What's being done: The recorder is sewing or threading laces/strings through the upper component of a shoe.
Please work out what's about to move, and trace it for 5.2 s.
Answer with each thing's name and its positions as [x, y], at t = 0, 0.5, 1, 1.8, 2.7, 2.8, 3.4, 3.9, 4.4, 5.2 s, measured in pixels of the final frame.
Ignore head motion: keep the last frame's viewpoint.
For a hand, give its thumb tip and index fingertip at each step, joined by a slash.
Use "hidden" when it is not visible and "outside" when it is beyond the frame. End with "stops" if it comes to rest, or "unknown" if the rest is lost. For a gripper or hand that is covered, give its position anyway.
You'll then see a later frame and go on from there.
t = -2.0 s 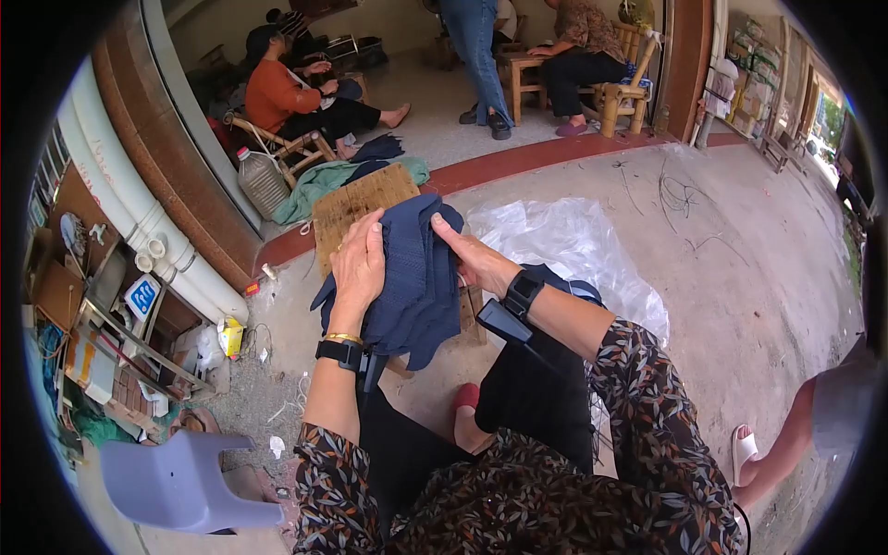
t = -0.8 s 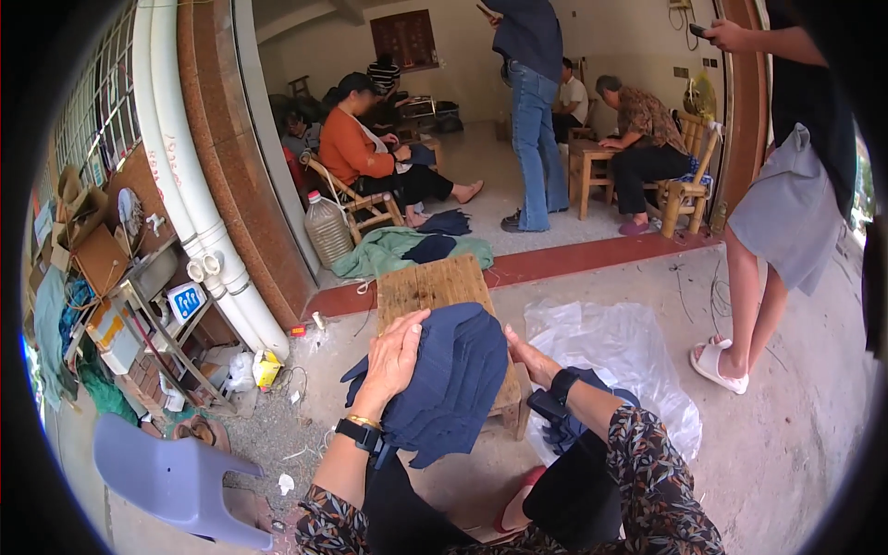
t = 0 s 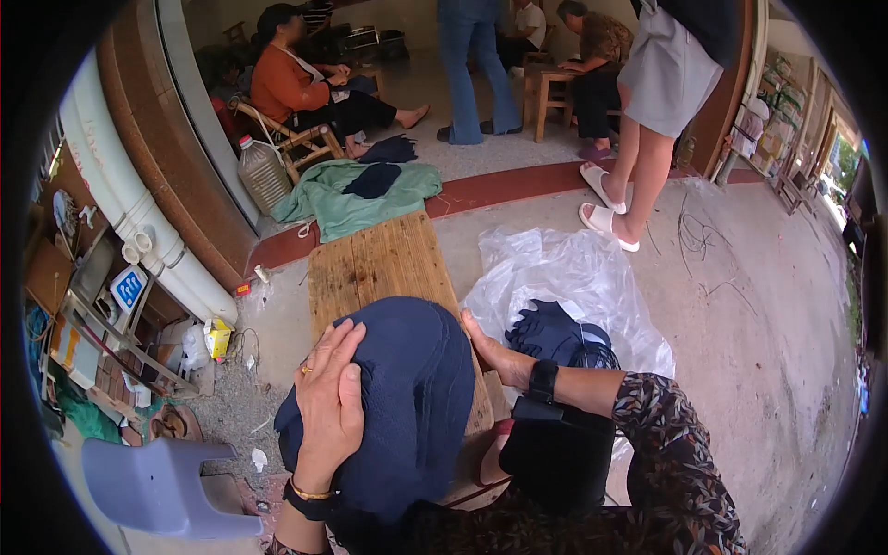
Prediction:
stack of navy shoe uppers: [395, 402] [410, 404] [392, 391] [381, 427] [424, 481] [394, 422] [410, 333] [380, 362] [414, 379] [414, 402]
left hand: [357, 367]/[362, 333] [363, 340]/[367, 313] [349, 347]/[337, 331] [330, 402]/[305, 378] [370, 502]/[344, 448] [338, 464]/[321, 385] [390, 392]/[367, 322] [326, 369]/[342, 309] [388, 352]/[399, 340] [415, 376]/[420, 329]
right hand: [465, 308]/[441, 337] [477, 366]/[484, 413] [425, 383]/[423, 411] [405, 452]/[422, 418] [471, 499]/[459, 466] [454, 476]/[462, 392] [465, 363]/[451, 295] [427, 405]/[439, 358] [453, 403]/[463, 390] [443, 418]/[453, 386]

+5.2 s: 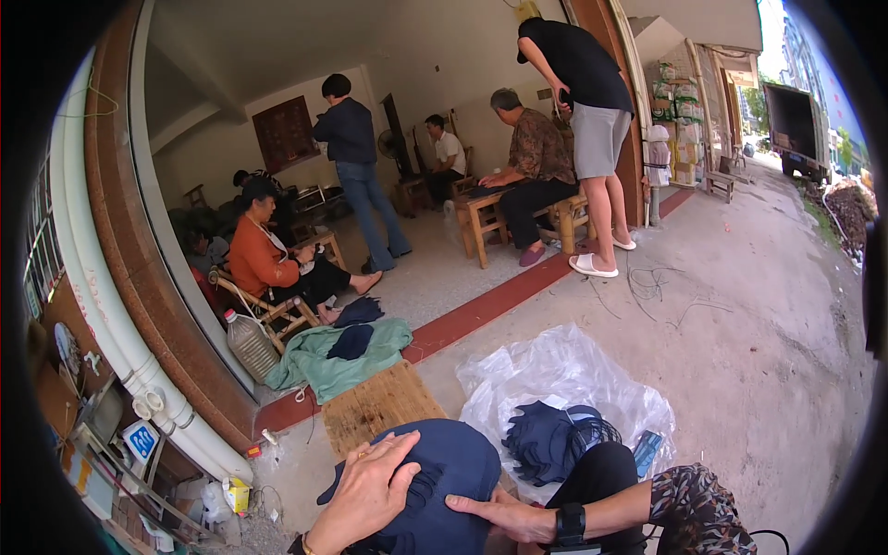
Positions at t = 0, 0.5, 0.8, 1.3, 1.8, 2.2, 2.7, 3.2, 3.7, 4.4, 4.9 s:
stack of navy shoe uppers: [423, 493] [427, 491] [430, 493] [424, 512] [421, 502] [434, 499] [433, 496] [431, 493] [439, 491] [445, 480] [443, 470]
white elastic band: hidden [538, 459] [510, 413] [419, 455] [432, 450] [447, 445] [451, 441] [443, 440] [439, 438] [464, 477] [463, 479]
left hand: [415, 466]/[410, 435] [421, 457]/[408, 442] [430, 466]/[415, 460] [432, 465]/[420, 463] [405, 469]/[415, 463] [398, 471]/[415, 448] [409, 469]/[426, 455] [410, 472]/[424, 437] [408, 472]/[404, 428] [405, 487]/[403, 438] [402, 486]/[406, 448]
right hand: [449, 498]/[458, 482] [543, 451]/[516, 444] [511, 413]/[508, 405] [430, 475]/[414, 444] [449, 464]/[440, 421] [454, 418]/[467, 433] [446, 425]/[473, 430] [450, 437]/[460, 435] [456, 446]/[450, 432] [471, 445]/[466, 446] [493, 467]/[470, 451]

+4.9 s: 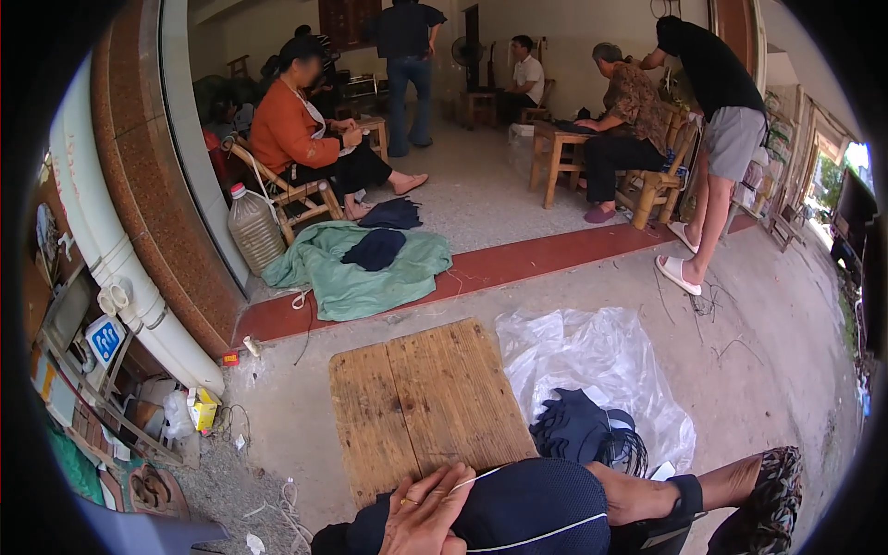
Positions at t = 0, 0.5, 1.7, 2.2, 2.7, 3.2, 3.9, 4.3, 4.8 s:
stack of navy shoe uppers: [506, 516] [516, 517] [514, 503] [518, 499] [522, 492] [492, 486] [497, 480] [483, 478] [474, 491]
white elastic band: [534, 536] [543, 536] [584, 523] [554, 521] [519, 516] [481, 508] [464, 506] [464, 498] [469, 493]
left hand: [449, 537]/[464, 479] [453, 537]/[468, 476] [445, 533]/[453, 481] [448, 529]/[460, 481] [447, 526]/[455, 484] [420, 507]/[407, 463] [403, 494]/[399, 463] [407, 492]/[396, 464] [410, 487]/[389, 452]
right hand: [565, 516]/[542, 488] [577, 510]/[551, 475] [592, 502]/[562, 501] outside outside [536, 524]/[525, 521] [564, 535]/[512, 507] [531, 513]/[490, 482] [510, 498]/[491, 487]

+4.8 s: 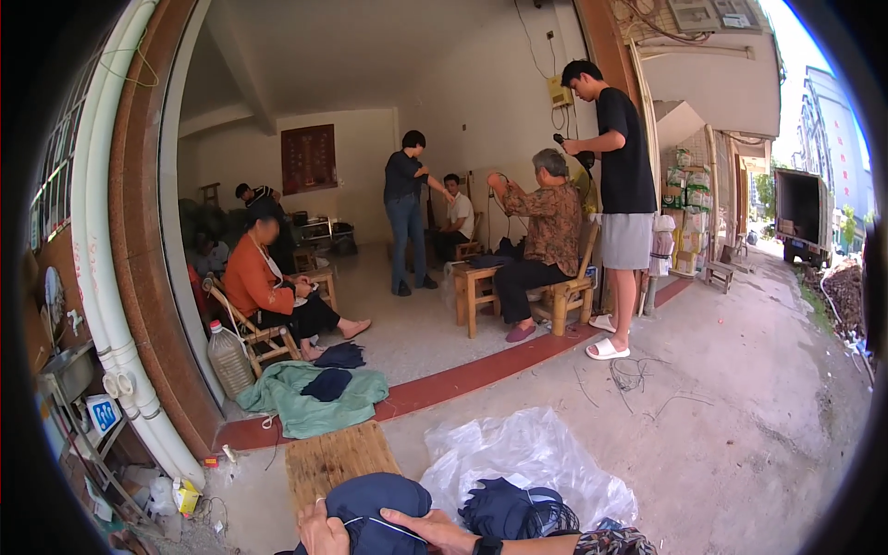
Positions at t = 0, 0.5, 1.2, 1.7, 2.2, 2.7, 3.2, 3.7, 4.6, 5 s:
stack of navy shoe uppers: [375, 520] [386, 510] [391, 541] [389, 534] [377, 544] [383, 548] [378, 549] [372, 550] [376, 544] [369, 549]
white elastic band: [372, 522] [383, 513] [380, 508] [380, 504] [362, 528] [365, 525] [377, 524] [389, 523] [400, 541] [380, 540]
left hand: [334, 516]/[322, 497] [341, 513]/[323, 493] [323, 497]/[320, 514] [317, 505]/[306, 514] [316, 540]/[303, 546] [364, 543]/[322, 490] unknown
right hand: [384, 512]/[390, 521] [386, 506]/[399, 518] [403, 511]/[411, 519] [406, 507]/[412, 523] [376, 511]/[389, 520] [372, 515]/[383, 515] [393, 491]/[398, 487] [399, 530]/[413, 528] outside [410, 520]/[427, 546]

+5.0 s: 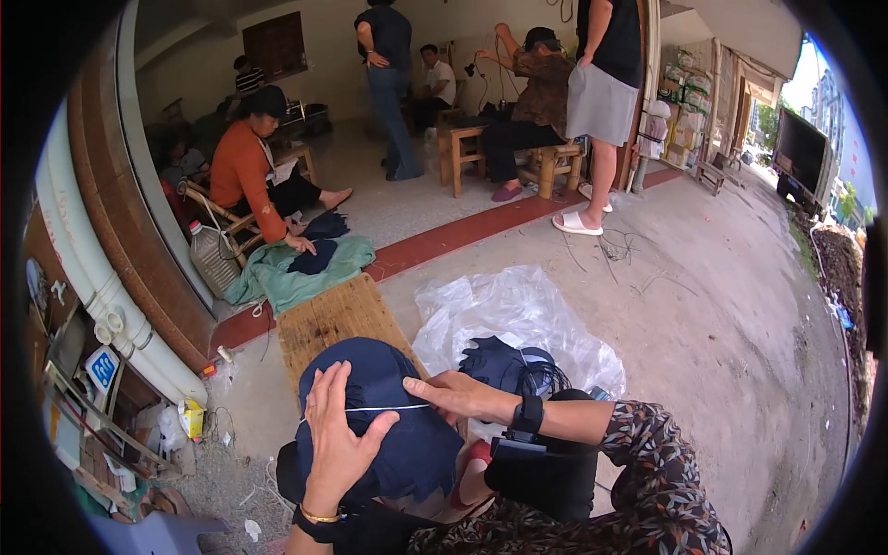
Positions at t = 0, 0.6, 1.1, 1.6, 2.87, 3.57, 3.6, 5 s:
stack of navy shoe uppers: [372, 419] [381, 427] [371, 324] [362, 360] [515, 313] stops
bunch of black shoelaces: [544, 379] [544, 379] [544, 379] [544, 379] [544, 379] [623, 324] [622, 323] hidden
white elastic band: [382, 408] [369, 402] [369, 402] [367, 399] [529, 307] stops
single black shoelace: hidden hidden hidden hidden hidden [604, 445] [604, 445] [537, 433]
left hand: [385, 413]/[336, 368] [315, 415]/[316, 419] [326, 411]/[266, 337] [323, 398]/[311, 371] [329, 433]/[321, 421] [338, 438]/[336, 419] [340, 441]/[334, 419] [373, 519]/[368, 525]
right hand: [413, 374]/[431, 406] [390, 396]/[406, 403] [397, 376]/[394, 316] [408, 383]/[395, 342] [527, 393]/[548, 358] [609, 318]/[602, 325] [608, 319]/[599, 327] [552, 447]/[553, 442]

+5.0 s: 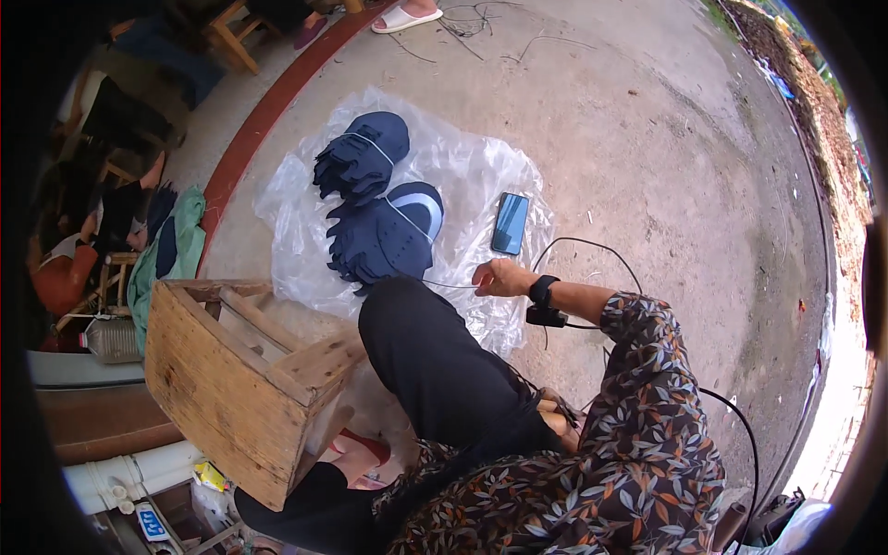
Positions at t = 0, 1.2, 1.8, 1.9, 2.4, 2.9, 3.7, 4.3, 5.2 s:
bundle of navy shoe uppers with pale blue stripe: [386, 236] [386, 236] [386, 236] [386, 236] [386, 236] [386, 236] [381, 247] [372, 257] [391, 232]
bunch of black shoelaces: hidden [295, 478] [319, 460] [306, 447] [331, 422] [442, 391] [395, 454] [391, 452] hidden
single black shoelace: [455, 286] [234, 450] hidden hidden hidden hidden hidden hidden hidden
left hand: [336, 518]/[342, 518] [268, 524]/[262, 489] [318, 493]/[340, 480] [313, 488]/[336, 477] [304, 467]/[331, 459] [406, 452]/[401, 434] [352, 497]/[346, 466] [338, 478]/[345, 454] [389, 404]/[385, 376]
right hand: [479, 298]/[479, 288] [312, 487]/[345, 499] [353, 488]/[371, 482] [328, 460]/[351, 458] [368, 436]/[368, 418] [498, 371]/[497, 365] [408, 215]/[426, 219] [405, 243]/[421, 241] [412, 209]/[419, 202]

